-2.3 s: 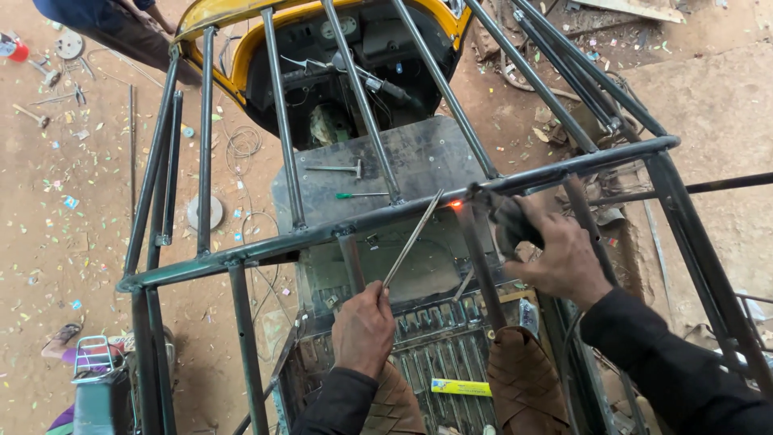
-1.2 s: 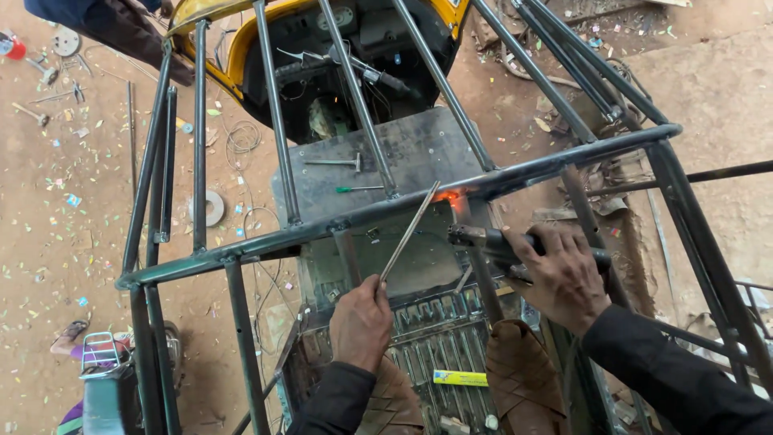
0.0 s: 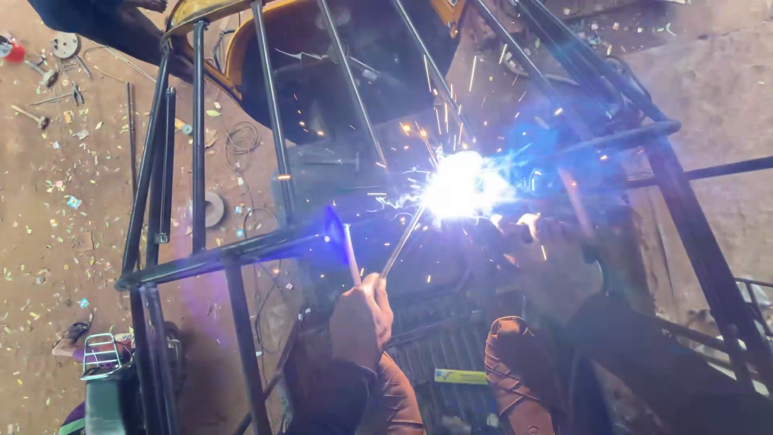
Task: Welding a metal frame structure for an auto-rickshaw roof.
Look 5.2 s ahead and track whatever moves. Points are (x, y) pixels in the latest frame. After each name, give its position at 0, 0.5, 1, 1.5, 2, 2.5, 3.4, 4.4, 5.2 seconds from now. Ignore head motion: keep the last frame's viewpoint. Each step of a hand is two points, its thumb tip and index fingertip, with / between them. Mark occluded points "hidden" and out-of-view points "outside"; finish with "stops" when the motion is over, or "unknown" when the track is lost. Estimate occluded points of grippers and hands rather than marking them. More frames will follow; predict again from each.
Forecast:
black welding electrode holder: (507, 232) (496, 235) (513, 222) (549, 219) (521, 226) (519, 233) (512, 224) (521, 225) (519, 231)
bunch of thin welding rods: (403, 239) (409, 230) (400, 247) (407, 235) (418, 233) (413, 241) (421, 229) (421, 229) (418, 235)
right hand: (506, 260)/(505, 220) (507, 260)/(494, 217) (506, 261)/(506, 224) (529, 254)/(555, 205) (510, 266)/(533, 212) (503, 264)/(529, 206) (502, 264)/(525, 208) (509, 260)/(528, 209) (503, 263)/(524, 208)

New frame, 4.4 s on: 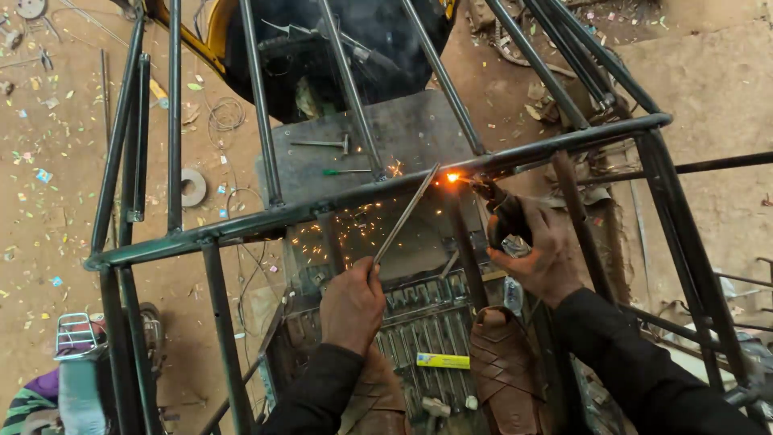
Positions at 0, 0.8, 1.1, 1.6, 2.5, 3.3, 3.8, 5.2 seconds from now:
black welding electrode holder: (507, 214) (505, 220) (511, 214) (506, 213) (550, 209) (563, 160) (543, 163) (537, 167)
bunch of thin welding rods: (406, 215) (402, 221) (406, 219) (407, 216) (409, 220) (431, 198) (435, 197) (429, 200)
left hand: (376, 264)/(374, 267) (377, 265)/(373, 270) (379, 265)/(375, 269) (378, 264)/(374, 268) (380, 268)/(378, 266) (398, 245)/(396, 244) (404, 240)/(402, 242) (403, 239)/(401, 242)
right hand: (494, 249)/(515, 198) (487, 253)/(511, 196) (496, 248)/(522, 196) (493, 251)/(515, 200) (519, 239)/(553, 199) (543, 202)/(568, 141) (522, 208)/(553, 143) (513, 201)/(529, 160)

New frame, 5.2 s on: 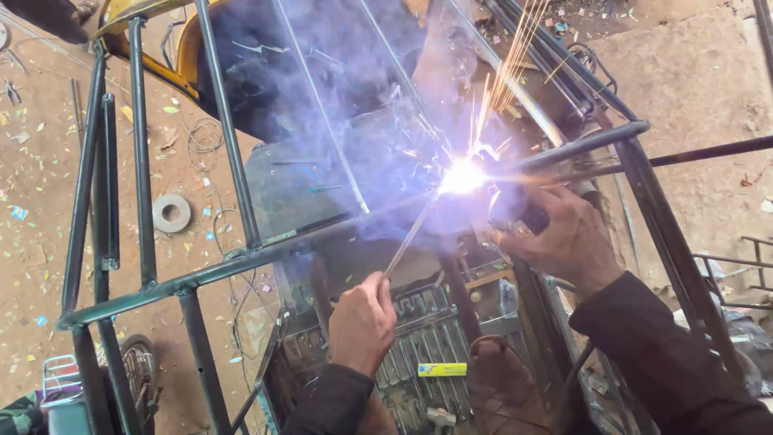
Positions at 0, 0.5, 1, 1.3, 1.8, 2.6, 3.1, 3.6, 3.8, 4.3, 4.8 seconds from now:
right hand: (495, 235)/(507, 192) (496, 232)/(510, 183) (500, 238)/(522, 174) (495, 231)/(503, 186) (495, 234)/(505, 191) (495, 236)/(515, 178) (493, 238)/(510, 179) (496, 234)/(512, 176) (496, 240)/(518, 179) (492, 236)/(499, 190) (493, 238)/(520, 176)

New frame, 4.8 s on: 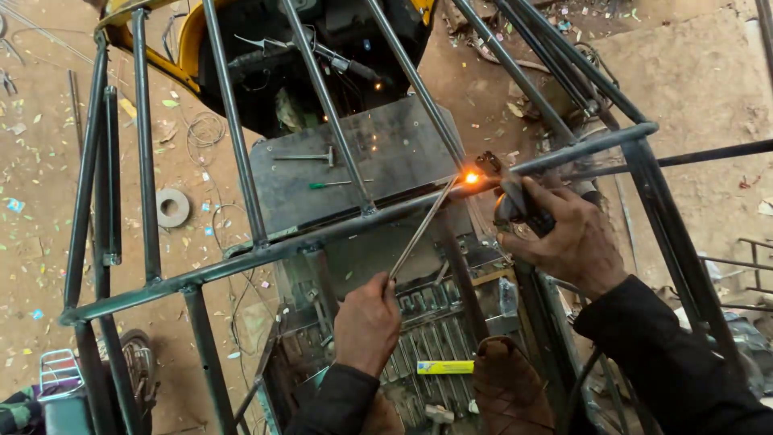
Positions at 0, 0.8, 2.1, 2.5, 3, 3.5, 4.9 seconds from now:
black welding electrode holder: (518, 198) (517, 195) (514, 207) (514, 207) (537, 196) (522, 199) (530, 200)
right hand: (501, 238)/(529, 175) (499, 237)/(525, 175) (496, 239)/(503, 197) (499, 236)/(501, 185) (519, 233)/(546, 177) (505, 234)/(531, 179) (511, 227)/(516, 186)

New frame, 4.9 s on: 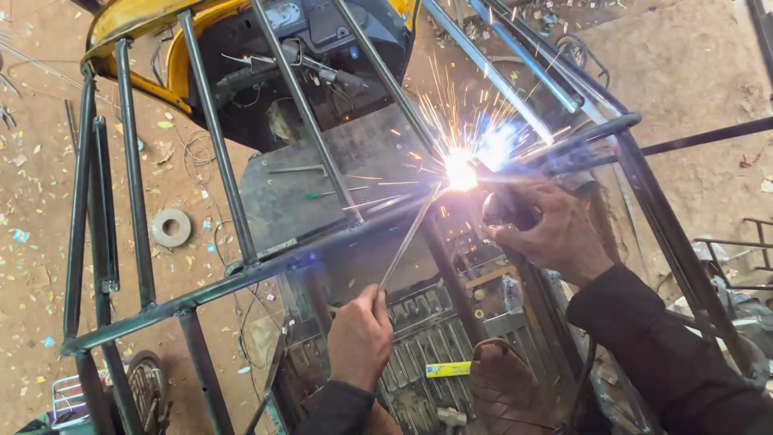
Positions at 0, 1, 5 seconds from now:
black welding electrode holder: (507, 203) (506, 202) (622, 167)
right hand: (490, 232)/(493, 190) (490, 229)/(487, 182) (646, 194)/(650, 141)

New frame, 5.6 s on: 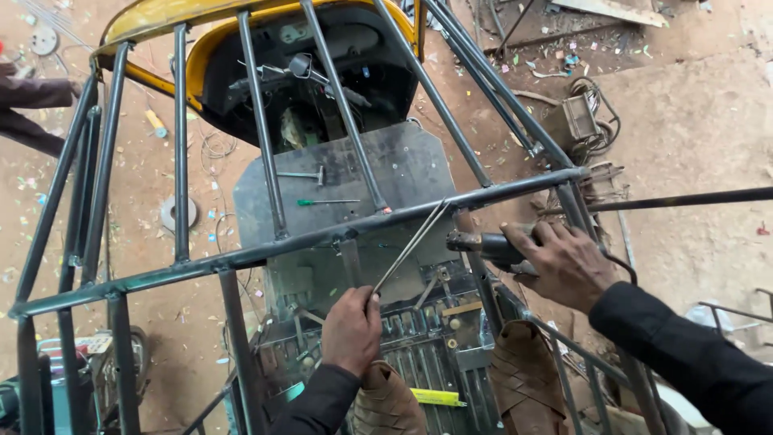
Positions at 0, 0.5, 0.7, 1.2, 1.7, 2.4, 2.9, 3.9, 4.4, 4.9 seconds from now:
black welding electrode holder: (498, 247) (494, 244) (489, 240) (492, 231) (500, 235) (491, 235) (495, 232) (508, 220) (494, 229) (476, 293)
bunch of thin welding rods: (409, 248) (410, 243) (412, 242) (413, 243) (412, 248) (413, 245) (408, 251) (407, 239) (382, 272) (347, 296)
left hand: (375, 295)/(373, 291) (379, 296)/(377, 290) (383, 295)/(381, 292) (383, 297)/(383, 296) (384, 297)/(384, 296) (384, 298)/(382, 297) (384, 295)/(383, 297) (381, 298)/(380, 305) (373, 334)/(383, 345) (341, 356)/(357, 365)
right hand: (525, 276)/(511, 226) (525, 260)/(515, 225) (518, 255)/(510, 224) (516, 248)/(511, 215) (518, 243)/(511, 215) (519, 245)/(512, 219) (521, 252)/(511, 214) (527, 235)/(524, 214) (521, 271)/(511, 211) (494, 343)/(487, 269)

